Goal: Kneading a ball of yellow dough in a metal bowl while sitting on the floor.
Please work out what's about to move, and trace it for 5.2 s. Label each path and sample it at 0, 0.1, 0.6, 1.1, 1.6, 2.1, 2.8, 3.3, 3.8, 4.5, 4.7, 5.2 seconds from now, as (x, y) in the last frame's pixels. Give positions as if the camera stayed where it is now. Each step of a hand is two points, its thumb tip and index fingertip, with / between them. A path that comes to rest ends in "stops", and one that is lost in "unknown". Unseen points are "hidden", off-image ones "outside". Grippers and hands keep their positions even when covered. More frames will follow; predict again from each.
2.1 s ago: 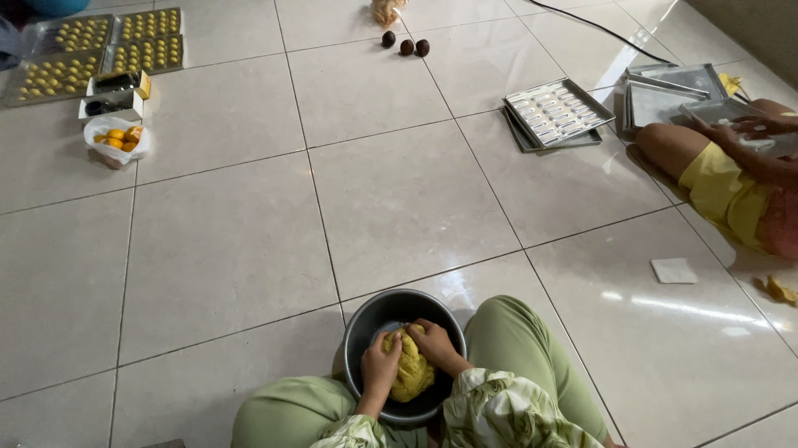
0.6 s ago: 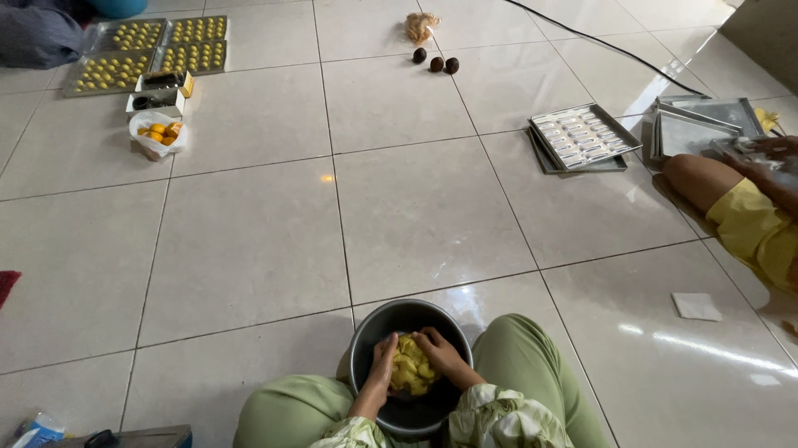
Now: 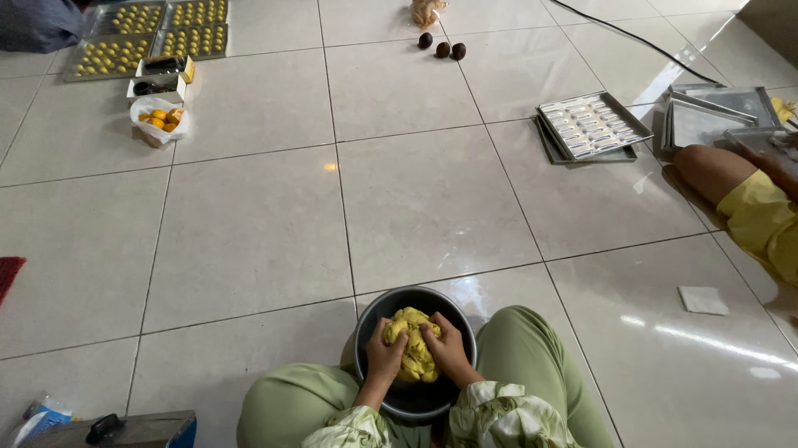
left hand: (405, 334)/(399, 331) (406, 335)/(396, 325) (400, 356)/(397, 319) (376, 323)/(373, 305) stops
right hand: (423, 326)/(425, 330) (424, 329)/(429, 328) (419, 330)/(423, 324) (392, 348)/(393, 331) (381, 371)/(385, 332) (405, 360)/(405, 332) (394, 360)/(394, 336) (390, 342)/(392, 324) (382, 360)/(389, 330) (412, 365)/(410, 337) (413, 369)/(414, 346) (389, 348)/(395, 335)

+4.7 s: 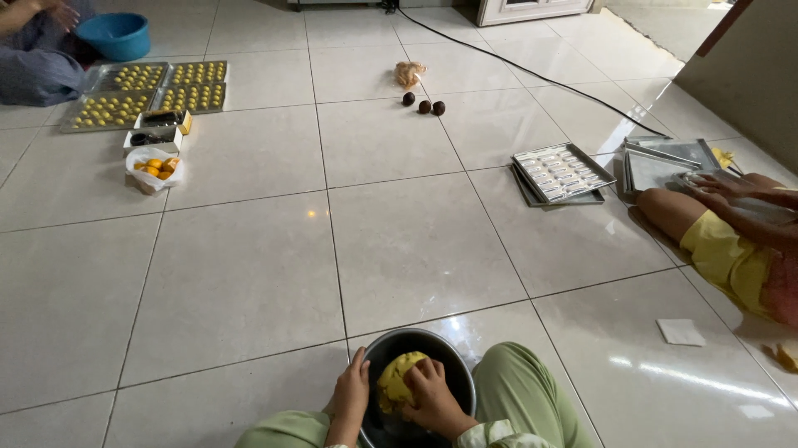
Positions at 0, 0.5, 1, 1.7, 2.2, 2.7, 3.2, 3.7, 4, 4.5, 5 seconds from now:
ball of yellow dough: (401, 381) (402, 395) (398, 395) (405, 404) (397, 379) (403, 379) (405, 384) (411, 379) (416, 376) (410, 371) (410, 384)
left hand: (366, 366)/(362, 350) (366, 365)/(363, 349) (368, 363)/(365, 348) (366, 363)/(361, 347) (365, 361)/(362, 344) (434, 368)/(426, 351) (427, 408)/(422, 365) (410, 384)/(399, 367) (422, 396)/(413, 357) (430, 352)/(414, 336) (435, 386)/(428, 362)
right hand: (407, 407)/(407, 383) (382, 387)/(387, 373) (377, 380)/(385, 367) (401, 404)/(399, 379) (400, 413)/(390, 382) (441, 361)/(437, 334) (448, 352)/(440, 330) stops

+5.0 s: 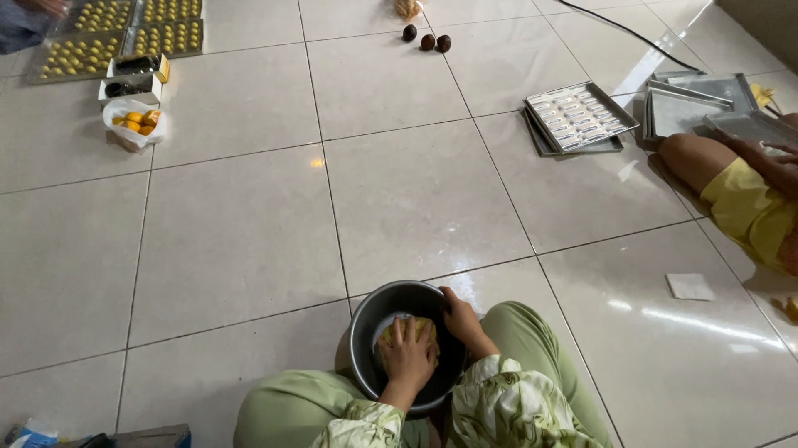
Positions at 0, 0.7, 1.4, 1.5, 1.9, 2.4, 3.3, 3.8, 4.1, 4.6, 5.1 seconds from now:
left hand: (433, 347)/(426, 324) (431, 348)/(423, 316) (416, 338)/(402, 316) (432, 337)/(411, 318) (435, 321)/(421, 306) (430, 370)/(431, 325) (402, 340)/(391, 328) (429, 327)/(414, 308) (440, 359)/(434, 338) (415, 315)/(417, 313) (426, 357)/(415, 310)

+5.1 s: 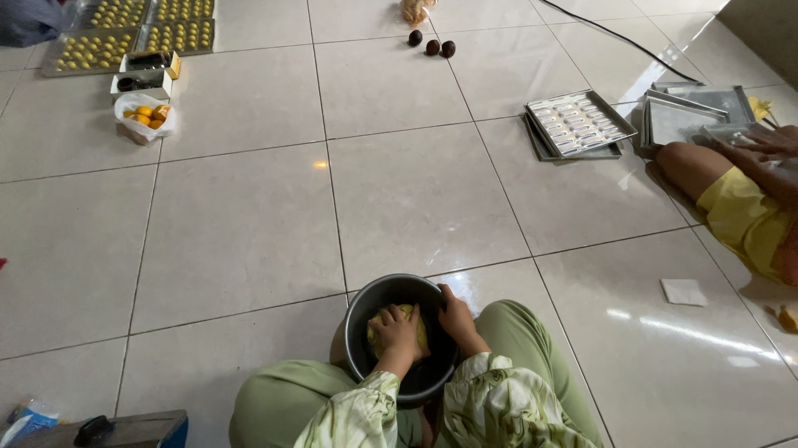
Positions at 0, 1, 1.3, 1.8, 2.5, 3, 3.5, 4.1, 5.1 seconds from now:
left hand: (423, 352)/(414, 305) (400, 348)/(395, 321) (369, 316)/(370, 295) (359, 307)/(360, 287) (360, 307)/(361, 288) (359, 317)/(360, 289) stops
right hand: (441, 308)/(439, 286) (430, 301)/(427, 277) (392, 344)/(388, 321) (371, 315)/(382, 307) (371, 336)/(375, 321) (386, 338)/(399, 305) (391, 342)/(398, 310) (380, 320)/(386, 297) (372, 355)/(374, 328)

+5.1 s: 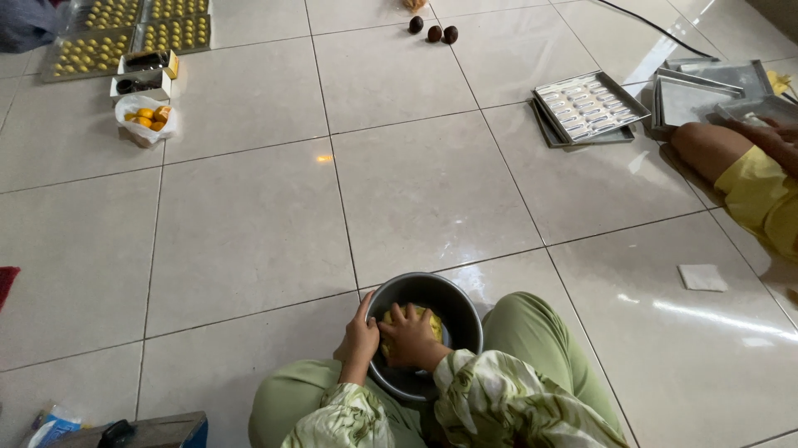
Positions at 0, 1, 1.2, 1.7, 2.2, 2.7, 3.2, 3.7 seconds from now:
right hand: (385, 354)/(386, 326) (399, 337)/(406, 306) (383, 317)/(386, 308) (423, 331)/(422, 311) (399, 335)/(400, 325) (399, 349)/(406, 315) (417, 344)/(418, 316) (401, 338)/(403, 306)

